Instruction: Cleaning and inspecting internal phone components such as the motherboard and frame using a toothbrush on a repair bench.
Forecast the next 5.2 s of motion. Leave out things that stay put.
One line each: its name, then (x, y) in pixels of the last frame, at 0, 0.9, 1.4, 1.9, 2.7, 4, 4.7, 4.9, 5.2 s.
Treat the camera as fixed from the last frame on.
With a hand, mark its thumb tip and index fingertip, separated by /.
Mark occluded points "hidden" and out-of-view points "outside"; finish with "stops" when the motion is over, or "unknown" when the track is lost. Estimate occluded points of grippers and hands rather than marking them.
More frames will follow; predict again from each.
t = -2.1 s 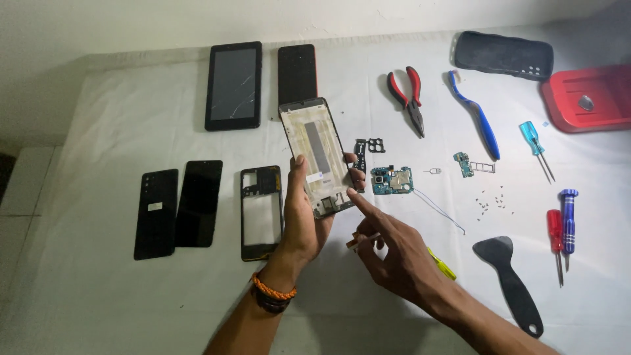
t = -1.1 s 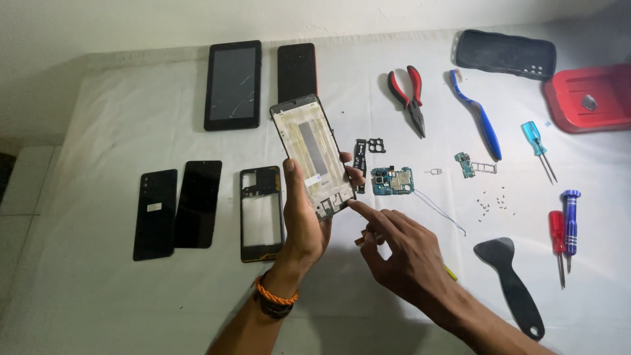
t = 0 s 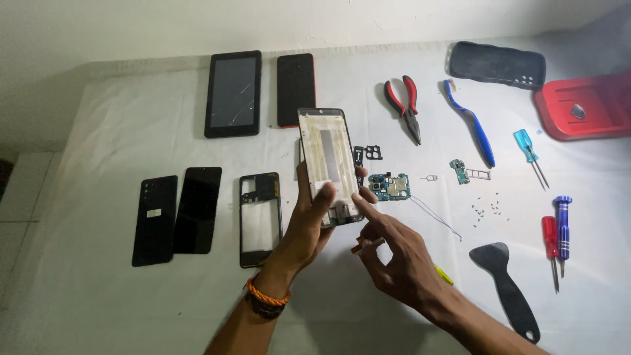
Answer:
phone display chassis with silver plate: (329, 166) (317, 159) (327, 157) (331, 156) (350, 164) (348, 163) (347, 162) (349, 161) (353, 161)
small orange and white flex strip: (366, 246) (363, 247) (365, 243) (372, 246) (365, 221) (365, 215) stops
left hand: (329, 184)/(335, 149) (294, 176)/(323, 153) (332, 225)/(325, 141) (341, 193)/(332, 146) (356, 200)/(349, 158) (357, 200)/(349, 159) (357, 216)/(345, 159) (358, 216)/(346, 157) (362, 217)/(353, 154)
right hand: (365, 241)/(355, 198) (363, 244)/(349, 201) (370, 238)/(357, 197) (374, 242)/(361, 205) (369, 228)/(369, 221) (373, 228)/(363, 217) (373, 223)/(366, 219) (374, 222)/(371, 219) (390, 213)/(400, 188)

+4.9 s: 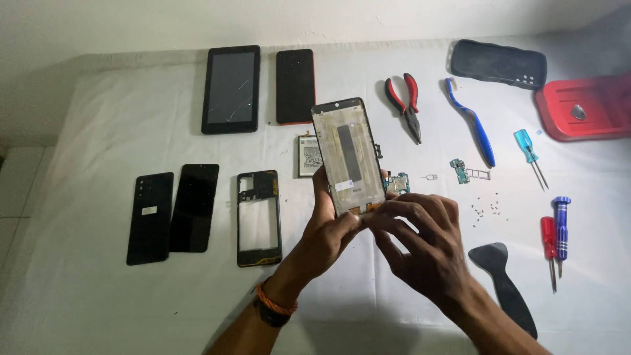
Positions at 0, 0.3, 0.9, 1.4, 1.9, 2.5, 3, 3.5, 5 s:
phone display chassis with silver plate: (348, 159) (353, 159) (352, 159) (355, 166) (356, 162) (359, 165) (363, 164) (362, 168) (367, 169)
small orange and white flex strip: (365, 211) (368, 212) (366, 217) (363, 224) (370, 220) (372, 223) stops
left hand: (357, 214)/(345, 155) (361, 216)/(353, 151) (359, 230)/(342, 151) (353, 240)/(345, 158) (357, 209)/(357, 160) (363, 225)/(357, 163) (359, 220)/(366, 169) (366, 215)/(364, 160) (366, 220)/(370, 171)
right hand: (373, 221)/(371, 218) (390, 212)/(399, 187) (379, 221)/(386, 194) (384, 213)/(392, 206) (385, 220)/(390, 208) (390, 209)/(392, 212) (388, 216)/(389, 217) (390, 208)/(391, 216) (385, 215)/(390, 215)

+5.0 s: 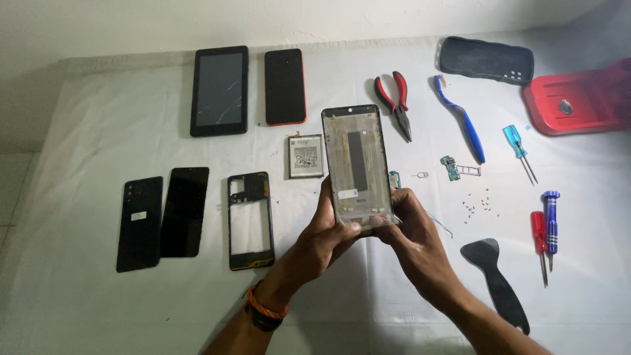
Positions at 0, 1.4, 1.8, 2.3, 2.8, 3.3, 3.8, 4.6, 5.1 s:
phone display chassis with silver plate: (358, 169) (356, 168) (354, 165) (357, 163) (373, 146) (366, 150) (365, 150) (366, 154) (338, 174)
small orange and white flex strip: (367, 225) (362, 226) (369, 221) (368, 220) (363, 202) (367, 203) (370, 208) (377, 213) hidden
left hand: (357, 221)/(361, 171) (359, 231)/(356, 165) (357, 219)/(353, 164) (355, 215)/(359, 166) (349, 209)/(348, 158) (349, 206)/(346, 169) (351, 203)/(359, 160) (345, 206)/(361, 176) (323, 187)/(374, 171)
right hand: (377, 215)/(382, 215) (377, 221)/(382, 214) (387, 219)/(382, 216) (381, 213)/(370, 210) (380, 200)/(374, 188) (380, 203)/(380, 178) (392, 202)/(382, 175) (412, 199)/(382, 200) (355, 238)/(349, 212)

